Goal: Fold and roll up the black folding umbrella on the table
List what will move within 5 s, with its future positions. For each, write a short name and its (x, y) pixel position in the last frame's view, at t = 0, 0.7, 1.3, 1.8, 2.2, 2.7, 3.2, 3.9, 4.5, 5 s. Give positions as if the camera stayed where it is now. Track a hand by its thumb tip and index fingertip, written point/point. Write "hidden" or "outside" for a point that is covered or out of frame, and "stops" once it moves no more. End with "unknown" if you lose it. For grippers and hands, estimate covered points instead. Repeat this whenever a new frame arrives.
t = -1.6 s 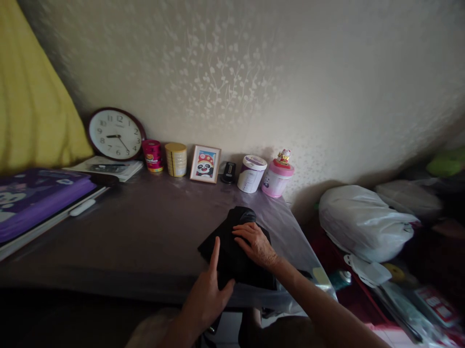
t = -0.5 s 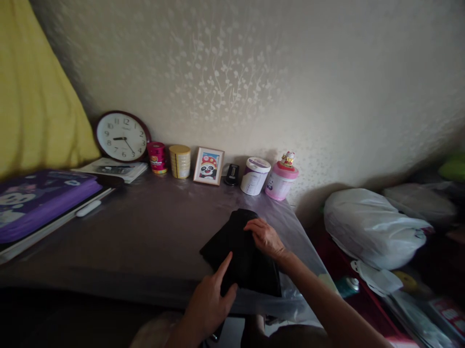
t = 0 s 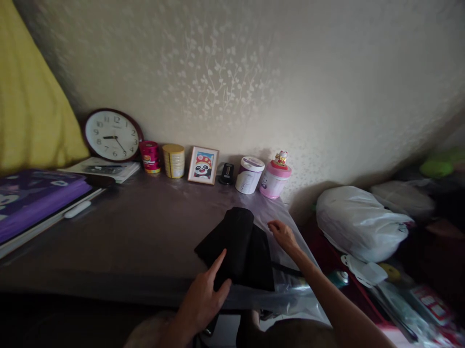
right hand: (270, 225)/(266, 225) (250, 259)/(246, 259) (268, 234)/(266, 239) (267, 233)/(267, 238) (264, 230)/(263, 235) (265, 227)/(262, 238) (264, 227)/(263, 238) (253, 213)/(250, 214) (233, 239)/(234, 224) (235, 239)/(230, 229)

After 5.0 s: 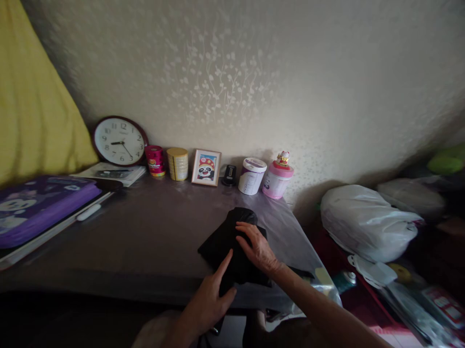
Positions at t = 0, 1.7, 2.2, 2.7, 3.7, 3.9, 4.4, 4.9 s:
black folding umbrella: (234, 252) (250, 257) (238, 256) stops
left hand: (235, 288)/(231, 251) (244, 284)/(236, 267) (243, 285)/(223, 258) (242, 286)/(223, 258) (239, 289)/(228, 257) (238, 288)/(227, 257) (240, 286)/(224, 253) (240, 286)/(231, 258)

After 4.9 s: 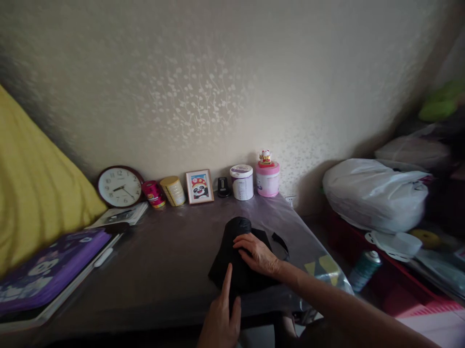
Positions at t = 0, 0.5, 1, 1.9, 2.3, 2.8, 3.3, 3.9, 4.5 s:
left hand: (238, 293)/(230, 267) (238, 292)/(228, 267) (238, 294)/(229, 266) (234, 293)/(227, 266) (236, 291)/(224, 267) (239, 293)/(222, 269) (238, 293)/(223, 269) (236, 294)/(216, 271) (236, 297)/(227, 268)
right hand: (241, 250)/(233, 248) (264, 223)/(260, 226) (261, 224)/(260, 232) (255, 225)/(255, 234) (247, 222)/(246, 227) (241, 228)/(237, 227) (246, 253)/(239, 248) (235, 276)/(227, 269) (236, 255)/(230, 252)

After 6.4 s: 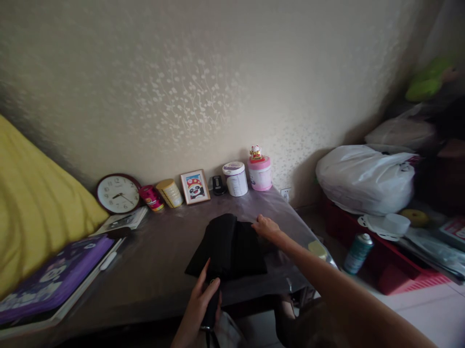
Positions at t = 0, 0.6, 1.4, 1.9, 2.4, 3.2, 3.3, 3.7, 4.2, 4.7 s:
right hand: (251, 225)/(253, 223) (240, 258)/(237, 250) unknown

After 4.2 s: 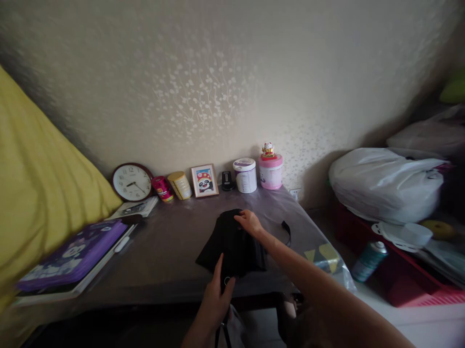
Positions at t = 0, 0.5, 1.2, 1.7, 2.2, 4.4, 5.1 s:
left hand: (234, 275)/(222, 254) (233, 275)/(216, 256) (234, 278)/(225, 254) (228, 271)/(223, 253) (220, 264)/(213, 250) (227, 271)/(221, 253) (228, 274)/(222, 255)
right hand: (236, 216)/(237, 214) (228, 239)/(226, 239) (246, 218)/(239, 213) (255, 227)/(247, 227) (260, 223)/(259, 227) (257, 228)/(259, 235) (250, 219)/(250, 225)

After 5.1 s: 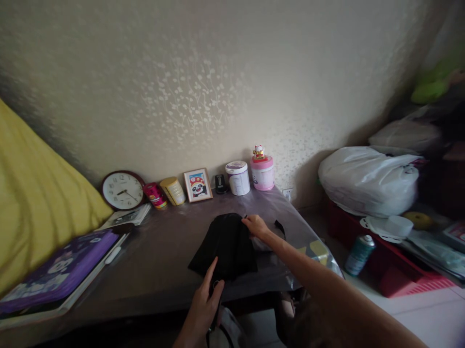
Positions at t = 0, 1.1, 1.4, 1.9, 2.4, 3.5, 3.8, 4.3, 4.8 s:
left hand: (221, 276)/(216, 258) (220, 278)/(217, 258) (220, 276)/(216, 259) (222, 279)/(216, 261) (222, 279)/(216, 260) (232, 284)/(216, 259) (229, 282)/(217, 256) (227, 281)/(218, 257) (225, 281)/(218, 259)
right hand: (243, 221)/(243, 227) (253, 226)/(255, 233) (249, 222)/(250, 228) (236, 220)/(237, 223) (231, 238)/(226, 229) (220, 256)/(217, 247) (221, 256)/(216, 248) (240, 228)/(234, 223) (252, 229)/(247, 230)

